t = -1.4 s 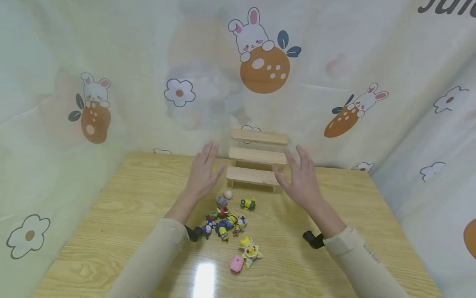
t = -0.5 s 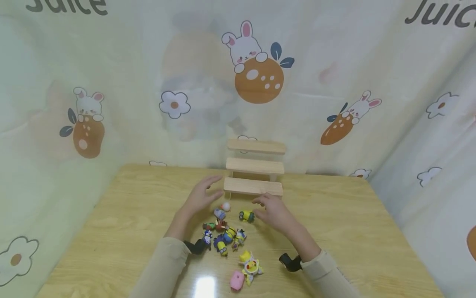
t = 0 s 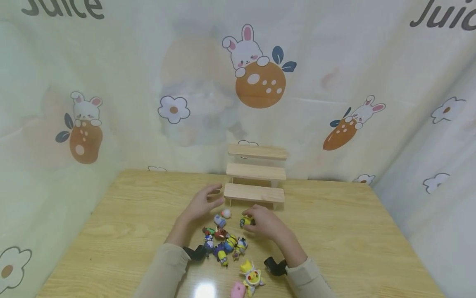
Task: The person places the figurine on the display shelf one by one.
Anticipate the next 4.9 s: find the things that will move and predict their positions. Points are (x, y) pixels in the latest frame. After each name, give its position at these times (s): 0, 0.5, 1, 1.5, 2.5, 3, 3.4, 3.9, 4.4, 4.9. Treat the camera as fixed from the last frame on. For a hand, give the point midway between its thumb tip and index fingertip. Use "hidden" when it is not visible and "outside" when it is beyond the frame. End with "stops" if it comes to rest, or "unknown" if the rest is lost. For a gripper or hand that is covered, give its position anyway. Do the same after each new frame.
yellow and dark green minion figurine: (246, 222) (246, 222) (251, 222) (256, 215) (255, 215) (254, 215) (257, 205) (256, 168) (248, 149) (239, 146)
right hand: (251, 220) (251, 222) (257, 221) (259, 214) (259, 212) (259, 211) (263, 202) (262, 166) (255, 147) (246, 144)

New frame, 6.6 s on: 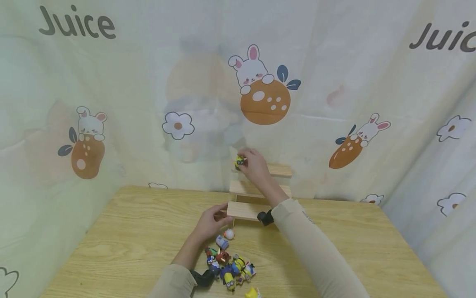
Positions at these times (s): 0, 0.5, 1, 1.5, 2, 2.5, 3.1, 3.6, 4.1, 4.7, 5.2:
yellow and white Pikachu figurine: (253, 294) (253, 294) (253, 294) (253, 294) (253, 294) (253, 294) (253, 294) (253, 294) outside (282, 268) (282, 268)
right hand: (246, 160) (248, 162) (251, 178) (246, 218) (241, 251) (248, 260) (254, 254) (250, 297) (250, 295) outside outside

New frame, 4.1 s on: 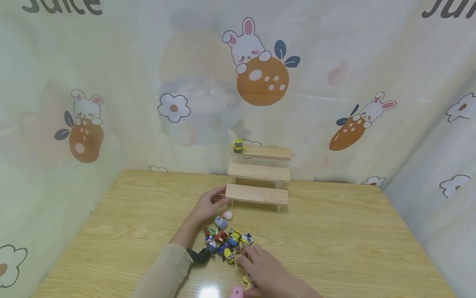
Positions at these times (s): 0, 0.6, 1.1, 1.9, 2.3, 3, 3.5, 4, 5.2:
pink pig figurine: (237, 293) (235, 294) (235, 287) (264, 237) (267, 229) (269, 214) (271, 173) (258, 149) (254, 148)
yellow and white Pikachu figurine: (248, 281) (278, 234) stops
right hand: (246, 274) (239, 284) (241, 281) (268, 231) (275, 221) (275, 209) (275, 172) (265, 151) (259, 149)

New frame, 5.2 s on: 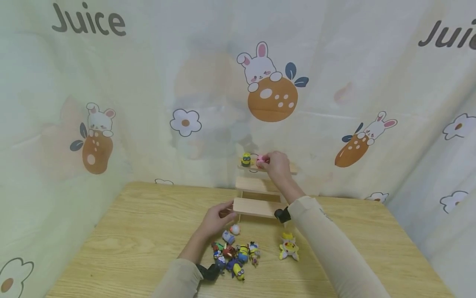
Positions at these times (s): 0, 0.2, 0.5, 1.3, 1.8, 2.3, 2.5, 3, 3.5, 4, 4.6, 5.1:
yellow and white Pikachu figurine: (289, 247) (289, 247) (289, 247) (289, 247) (290, 246) (288, 242) (288, 238) (287, 233) (284, 233) stops
right hand: (266, 162) (266, 162) (271, 160) (294, 221) (296, 241) (291, 239) (290, 236) (290, 232) (289, 227) (285, 229) (284, 226) (284, 230)

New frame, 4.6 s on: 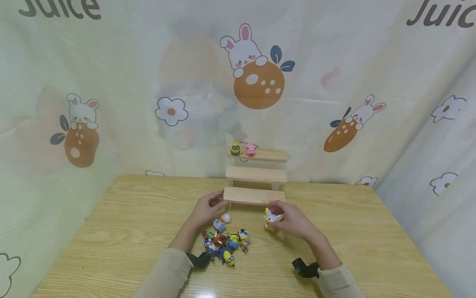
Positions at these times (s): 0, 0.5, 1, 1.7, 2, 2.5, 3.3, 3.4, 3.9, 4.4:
yellow and white Pikachu figurine: (271, 219) (270, 220) (270, 219) (269, 216) (275, 202) (282, 180) (268, 144) (267, 144) stops
right hand: (274, 214) (274, 218) (276, 219) (276, 215) (281, 204) (289, 179) (275, 144) (274, 143) stops

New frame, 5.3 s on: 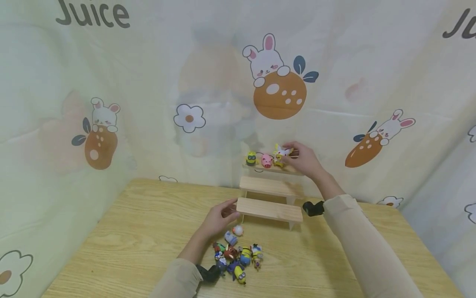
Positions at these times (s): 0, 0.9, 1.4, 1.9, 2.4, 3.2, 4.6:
small round white and orange figurine: (238, 230) (238, 230) (238, 228) (239, 230) (244, 233) (254, 228) (300, 163)
right hand: (289, 152) (260, 206) (246, 225) (246, 227) (248, 232) (258, 226) (304, 160)

